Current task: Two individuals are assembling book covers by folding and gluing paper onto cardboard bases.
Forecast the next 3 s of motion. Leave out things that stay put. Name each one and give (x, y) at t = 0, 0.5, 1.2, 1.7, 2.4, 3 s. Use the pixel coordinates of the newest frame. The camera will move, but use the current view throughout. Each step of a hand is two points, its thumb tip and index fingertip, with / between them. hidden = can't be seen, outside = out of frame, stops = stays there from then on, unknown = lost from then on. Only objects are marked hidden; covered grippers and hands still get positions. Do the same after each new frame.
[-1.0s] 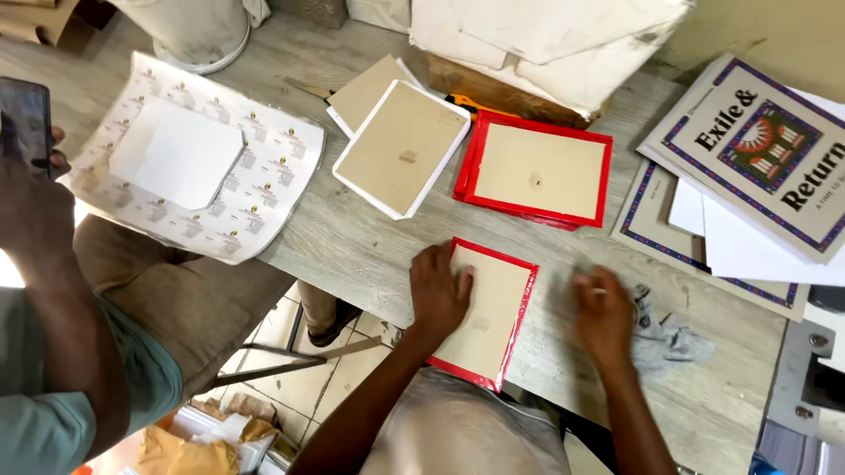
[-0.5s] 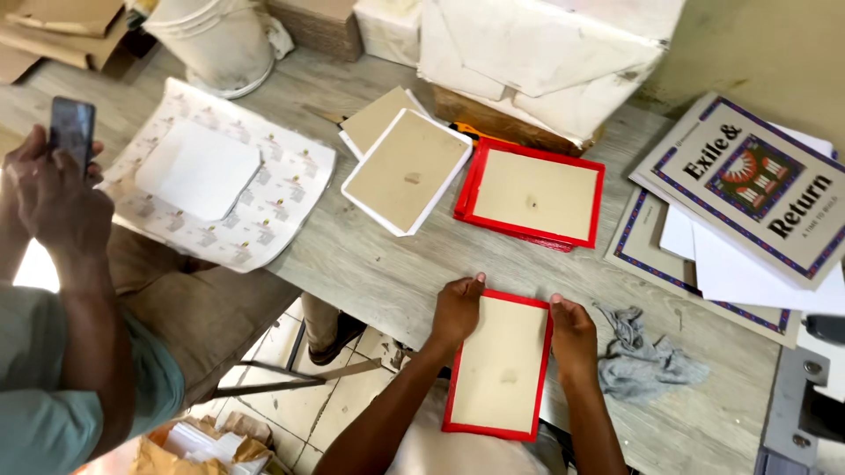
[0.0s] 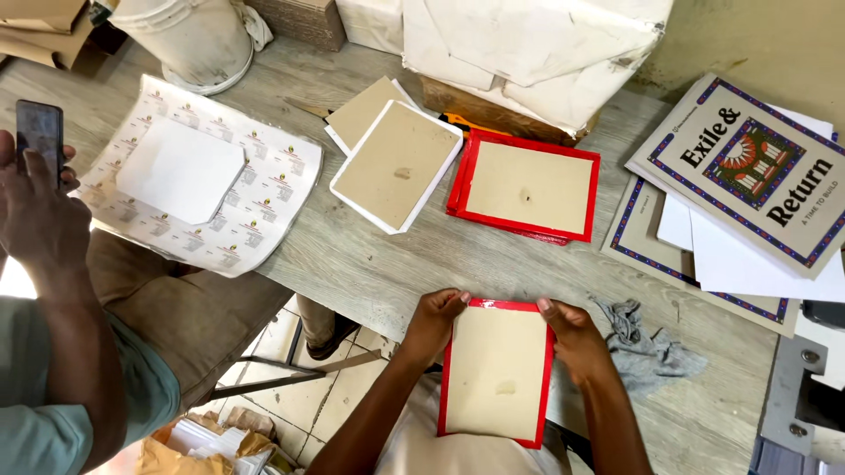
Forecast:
red-wrapped cardboard book cover: (496, 372) (638, 192) (531, 189) (526, 183) (519, 236) (551, 200)
small stack of red book covers: (526, 187) (526, 187) (526, 187) (526, 187) (529, 182) (549, 188)
left hand: (466, 298)/(472, 311) (424, 279)/(454, 282) (475, 190)/(477, 190) (479, 185)/(470, 170) (453, 226)/(456, 208) (486, 176)/(482, 151)
right hand: (538, 296)/(524, 313) (695, 233)/(693, 250) (574, 183)/(591, 189) (571, 182)/(586, 188) (564, 242)/(579, 245) (590, 210)/(608, 199)

